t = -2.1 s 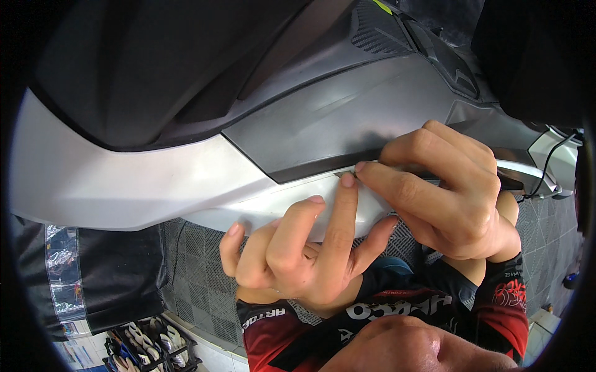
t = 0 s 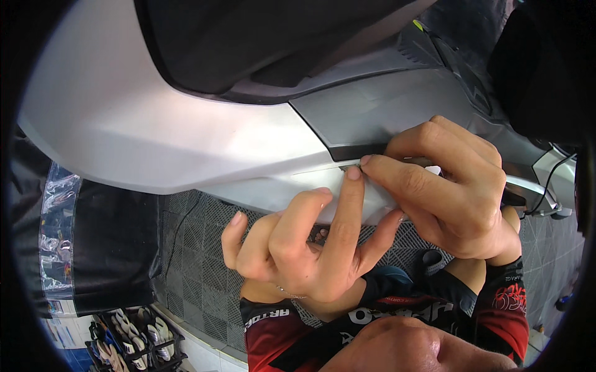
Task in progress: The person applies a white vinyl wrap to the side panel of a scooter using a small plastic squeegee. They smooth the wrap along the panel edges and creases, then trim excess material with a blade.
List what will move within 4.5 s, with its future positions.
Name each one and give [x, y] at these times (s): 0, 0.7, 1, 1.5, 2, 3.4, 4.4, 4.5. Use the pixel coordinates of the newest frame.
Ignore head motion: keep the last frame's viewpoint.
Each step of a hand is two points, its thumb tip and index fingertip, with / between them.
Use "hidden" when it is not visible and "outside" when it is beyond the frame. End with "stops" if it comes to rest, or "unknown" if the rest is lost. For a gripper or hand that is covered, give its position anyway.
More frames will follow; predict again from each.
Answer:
silver craft knife: [363, 167] [429, 134] [434, 164] [406, 228] [384, 167] [354, 166] [363, 165] [365, 165]
left hand: [399, 208]/[342, 179] [426, 227]/[366, 164] [400, 227]/[329, 173] [405, 252]/[377, 219] [398, 247]/[363, 207] [392, 217]/[335, 170] [396, 215]/[347, 173] [396, 216]/[346, 174]
right hand: [394, 185]/[375, 160] [441, 149]/[438, 132] [442, 175]/[442, 157] [419, 235]/[419, 225] [409, 181]/[397, 161] [391, 191]/[364, 157] stops

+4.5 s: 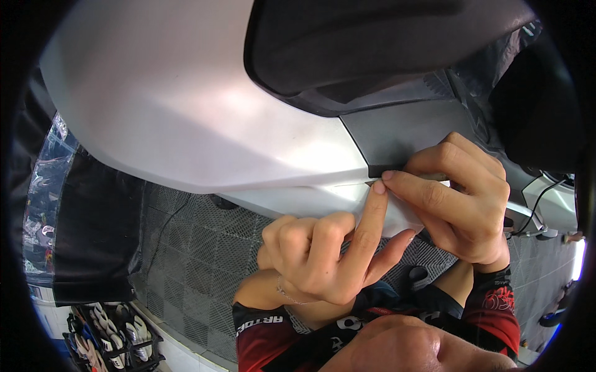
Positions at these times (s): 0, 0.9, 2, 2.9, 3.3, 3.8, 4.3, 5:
silver craft knife: [386, 181] [388, 182] [379, 181] [373, 175] [374, 178] [372, 174] [370, 172] [372, 177]
left hand: [409, 229]/[369, 188] [407, 230]/[370, 187] [402, 228]/[360, 187] [402, 241]/[373, 204] [413, 269]/[403, 253] [419, 292]/[401, 279] [417, 295]/[398, 282] [414, 298]/[391, 283]
right hand: [404, 205]/[392, 174] [404, 203]/[392, 175] [398, 208]/[381, 175] [396, 199]/[375, 169] [404, 201]/[382, 171] stops

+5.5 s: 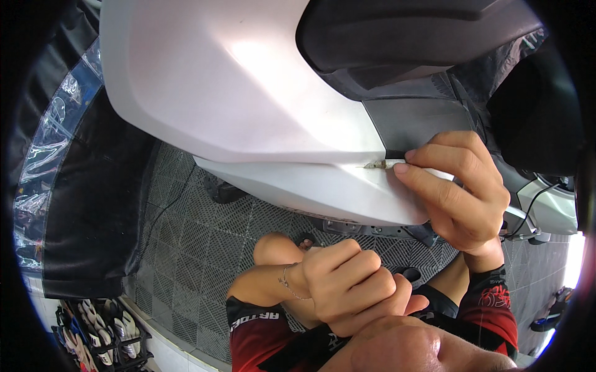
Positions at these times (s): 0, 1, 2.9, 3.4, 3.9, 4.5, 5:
silver craft knife: [389, 164] [388, 177] [464, 200] [453, 203] [440, 214] [452, 187] [438, 176]
left hand: [418, 290]/[397, 277] [414, 287]/[384, 277] [387, 202]/[368, 162] [405, 192]/[411, 163] [401, 189]/[412, 163] [433, 228]/[444, 205] [431, 223]/[432, 177]
right hand: [415, 198]/[403, 166] [409, 229]/[400, 179] [469, 209]/[472, 201] [453, 209]/[450, 201] [442, 218]/[437, 211] [455, 188]/[456, 182] [453, 179]/[455, 171]

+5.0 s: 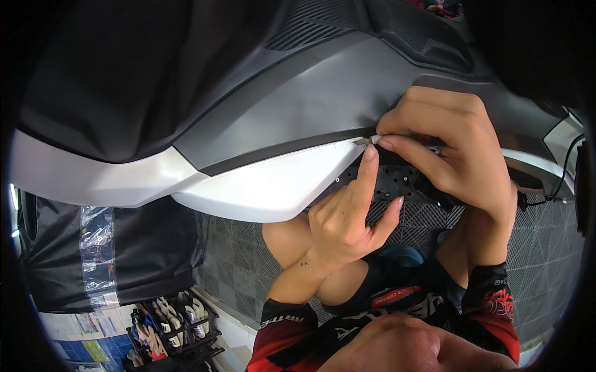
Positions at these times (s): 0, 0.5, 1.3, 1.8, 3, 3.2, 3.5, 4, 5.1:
silver craft knife: [374, 139] [368, 143] [353, 167] [453, 63] [432, 51] [411, 64] [354, 65] [348, 72] [343, 71]
left hand: [395, 196]/[366, 144] [393, 192]/[357, 139] [394, 206]/[342, 160] [357, 188]/[317, 157] [360, 144]/[280, 86] [380, 145]/[311, 88] [375, 154]/[330, 93] [388, 165]/[342, 86] [395, 183]/[350, 102]
right hand: [393, 141]/[391, 129] [390, 145]/[387, 132] [378, 174]/[373, 158] [463, 72]/[460, 58] [440, 64]/[437, 53] [418, 72]/[419, 63] [368, 70]/[364, 59] [366, 78]/[359, 66] [363, 80]/[352, 65]

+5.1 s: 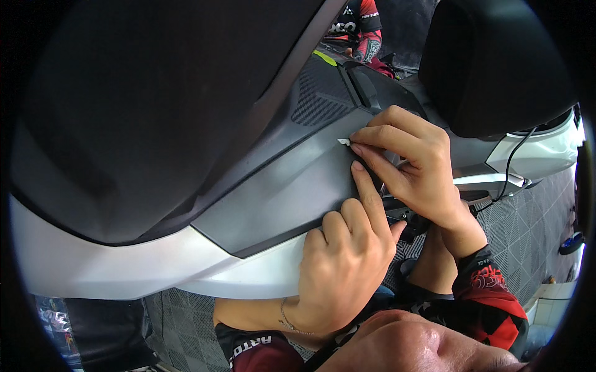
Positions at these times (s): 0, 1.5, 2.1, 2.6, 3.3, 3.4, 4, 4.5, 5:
silver craft knife: [347, 142] [328, 154] [319, 160] [359, 163] [354, 151] [362, 172] [392, 243] [359, 170] [340, 127]
left hand: [385, 227]/[354, 170] [386, 212]/[361, 228] [372, 213]/[361, 227] [384, 225]/[358, 219] [386, 223]/[368, 203] [371, 212]/[358, 196] [373, 254]/[385, 249] [376, 267]/[360, 257] [363, 229]/[348, 187]
right hand: [362, 149]/[358, 139] [347, 158]/[341, 149] [341, 160]/[329, 150] [375, 170]/[329, 145] [359, 164]/[350, 146] [365, 180]/[357, 163] [391, 250]/[385, 239] [371, 176]/[363, 164] [346, 134]/[341, 125]

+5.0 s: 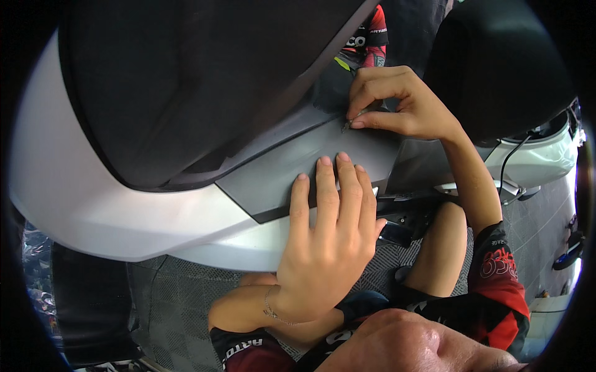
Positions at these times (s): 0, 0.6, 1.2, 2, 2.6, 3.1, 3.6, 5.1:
silver craft knife: [350, 122] [347, 131] [347, 130] [344, 132] [338, 133] [333, 135] [337, 134] [326, 139]

